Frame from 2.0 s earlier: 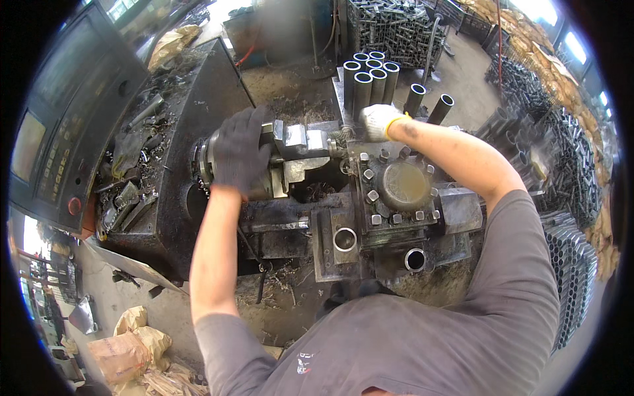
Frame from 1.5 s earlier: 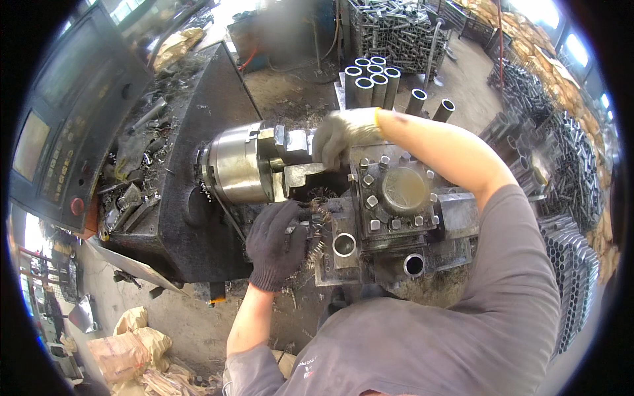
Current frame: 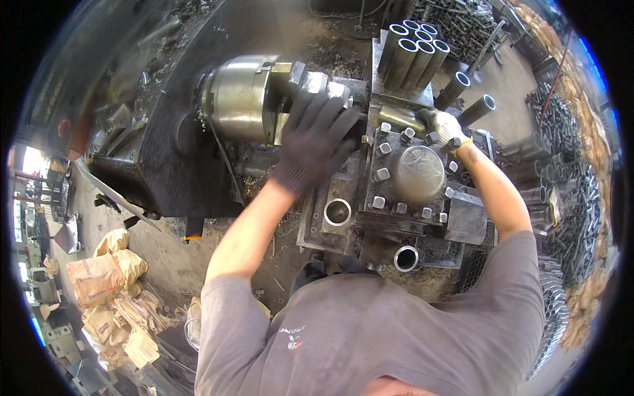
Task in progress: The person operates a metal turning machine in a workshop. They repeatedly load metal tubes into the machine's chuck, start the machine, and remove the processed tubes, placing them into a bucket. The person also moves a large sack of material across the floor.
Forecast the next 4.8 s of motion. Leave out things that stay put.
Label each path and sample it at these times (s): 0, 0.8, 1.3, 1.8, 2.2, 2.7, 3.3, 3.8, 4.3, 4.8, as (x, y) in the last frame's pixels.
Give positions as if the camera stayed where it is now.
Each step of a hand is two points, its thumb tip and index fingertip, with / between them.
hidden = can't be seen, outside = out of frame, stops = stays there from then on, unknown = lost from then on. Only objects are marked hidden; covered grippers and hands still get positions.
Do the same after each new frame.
short steel tube: (401, 121) (405, 123) (405, 123) (405, 123) (405, 123) (440, 102) (552, 157) (470, 335) (324, 318) outside
short steel tube: (338, 213) (386, 89) (375, 114) (348, 97) (356, 108) (356, 108) (356, 108) (356, 108) hidden hidden
left hand: (352, 146)/(352, 112) (287, 175)/(283, 157) (184, 241)/(193, 242) (186, 239)/(196, 240) (265, 187)/(248, 183) (235, 57)/(225, 55) (101, 88)/(82, 79) (288, 265)/(270, 217) (300, 327)/(294, 321) (352, 375)/(353, 375)
right hand: (424, 132)/(420, 115) (412, 115)/(420, 101) (394, 131)/(395, 123) (358, 108)/(340, 75) (428, 122)/(423, 109) (447, 129)/(450, 113) (527, 142)/(532, 129) (412, 326)/(408, 318) (321, 333)/(316, 328) outside

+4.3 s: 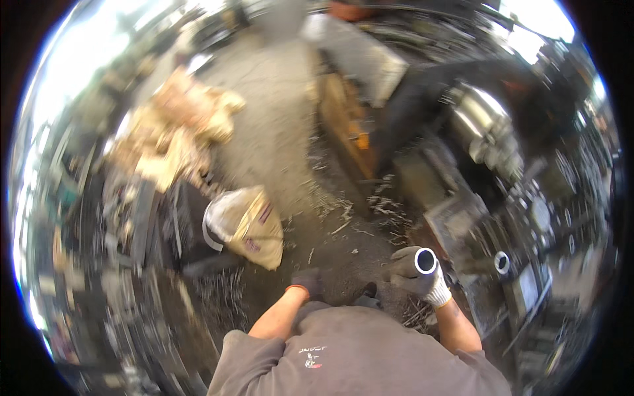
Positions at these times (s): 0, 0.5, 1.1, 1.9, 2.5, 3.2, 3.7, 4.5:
short steel tube: (420, 262) (209, 285) (148, 330) stops
short steel tube: hidden hidden (129, 362) (129, 362) (129, 362) (129, 362) (123, 321) (127, 243)
left hand: (322, 286)/(319, 279) (276, 369)/(275, 371) outside (198, 372)/(198, 371) (177, 361)/(177, 359) (143, 380)/(127, 380) (133, 358)/(124, 360) (151, 367)/(150, 368)
right hand: (393, 279)/(398, 270) (231, 297)/(220, 280) (161, 333)/(157, 328) (139, 355)/(140, 357) (126, 353)/(126, 352) (106, 307)/(105, 308) (135, 348)/(136, 348) (148, 243)/(146, 234)

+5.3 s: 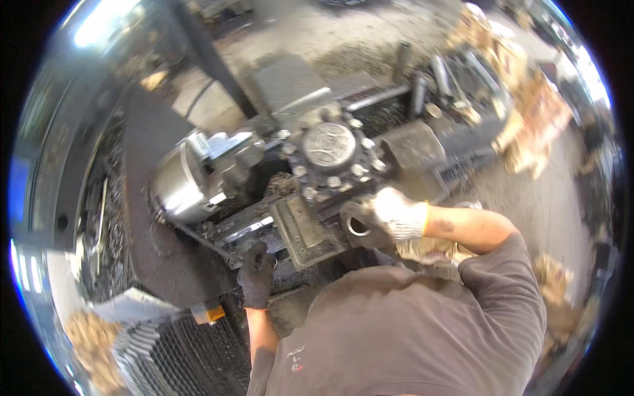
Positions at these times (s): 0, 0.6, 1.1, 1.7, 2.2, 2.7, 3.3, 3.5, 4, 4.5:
short steel tube: (360, 223) (284, 128) (267, 138) (271, 136) (268, 141) (257, 141) (257, 141) (257, 141) hidden hidden
left hand: (267, 258)/(262, 250) (220, 329)/(228, 319) (214, 322)/(219, 318) (214, 322)/(221, 314) (211, 329)/(221, 323) (217, 328)/(224, 322) (125, 194)/(97, 185) (109, 148)/(88, 136) (320, 343)/(317, 342) (504, 363)/(502, 352)
right hand: (357, 232)/(342, 212) (312, 118)/(315, 112) (267, 139)/(262, 137) (302, 116)/(299, 118) (239, 117)/(246, 123) (245, 81)/(245, 86) (342, 251)/(325, 243) (355, 251)/(342, 244) (324, 303)/(321, 301) outside

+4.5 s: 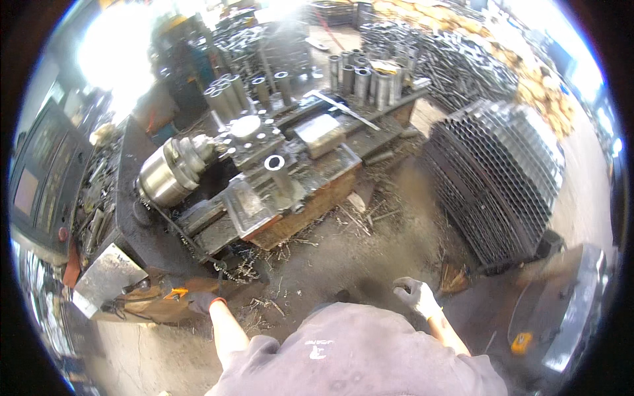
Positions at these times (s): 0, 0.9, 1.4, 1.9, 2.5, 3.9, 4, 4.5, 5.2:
short steel tube: (278, 172) (278, 172) (278, 172) (278, 172) (278, 172) (278, 172) (278, 172) (244, 141) (234, 141)
left hand: (186, 292)/(192, 299) (244, 309)/(242, 313) (284, 320)/(283, 322) (292, 320)/(292, 321) (284, 310)/(280, 308) (259, 198)/(245, 183) (272, 197)/(258, 182) (253, 143)/(243, 142) (210, 282)/(216, 283)
right hand: (396, 290)/(397, 283) (329, 171)/(320, 165) (226, 142)/(224, 124) (220, 91)/(220, 92) (222, 153)/(228, 147) (275, 110)/(272, 101) (272, 107)/(268, 99) (249, 116)/(237, 116) (256, 138)/(255, 133)

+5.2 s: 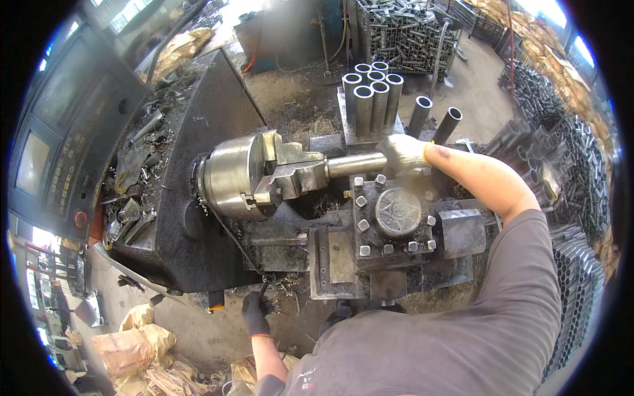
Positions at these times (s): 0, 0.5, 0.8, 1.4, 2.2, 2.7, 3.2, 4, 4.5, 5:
short steel tube: hidden hidden hidden (445, 124) (382, 340) (319, 395) outside outside stops
short steel tube: (357, 164) (347, 166) (320, 174) (337, 166) (337, 166) hidden hidden hidden hidden hidden
left hand: (251, 293)/(257, 293) (200, 312)/(215, 317) (205, 309)/(215, 314) (133, 243)/(111, 235) (366, 334)/(353, 315) outside outside outside outside outside
right hand: (385, 176)/(385, 164) (367, 180)/(364, 163) (324, 172)/(313, 156) (437, 131)/(444, 115) (369, 349)/(358, 342) (332, 393)/(316, 383) outside unknown

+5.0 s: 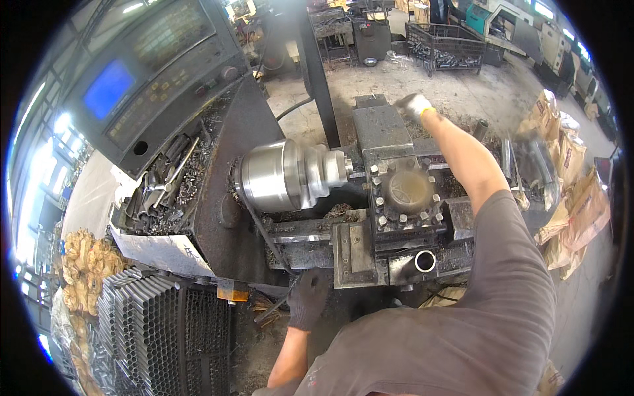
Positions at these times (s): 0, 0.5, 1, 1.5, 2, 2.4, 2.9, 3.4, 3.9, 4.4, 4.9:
short steel tube: (349, 166) (357, 167) (473, 133) (484, 329) hidden hidden hidden hidden hidden hidden hidden
short steel tube: (416, 265) (416, 265) (416, 265) (416, 265) (416, 265) (406, 260) (371, 161) (352, 163) (350, 164) (350, 164) hidden
left hand: (324, 278)/(319, 269) (315, 283)/(306, 277) (267, 220)/(242, 208) (256, 220)/(239, 207) (259, 228)/(238, 219) (260, 279)/(250, 277) (226, 312)/(237, 305) (225, 306)/(236, 309) (224, 305)/(223, 302) (222, 111)/(199, 91) (273, 273)/(260, 262)
right hand: (395, 108)/(400, 109) (366, 178)/(365, 173) (465, 159)/(468, 147) (481, 320)/(483, 319) (457, 274)/(460, 245) (413, 259)/(407, 242) (403, 163)/(400, 156) (361, 168)/(355, 162) (367, 146)/(362, 137) (400, 175)/(387, 164) (329, 272)/(288, 277)

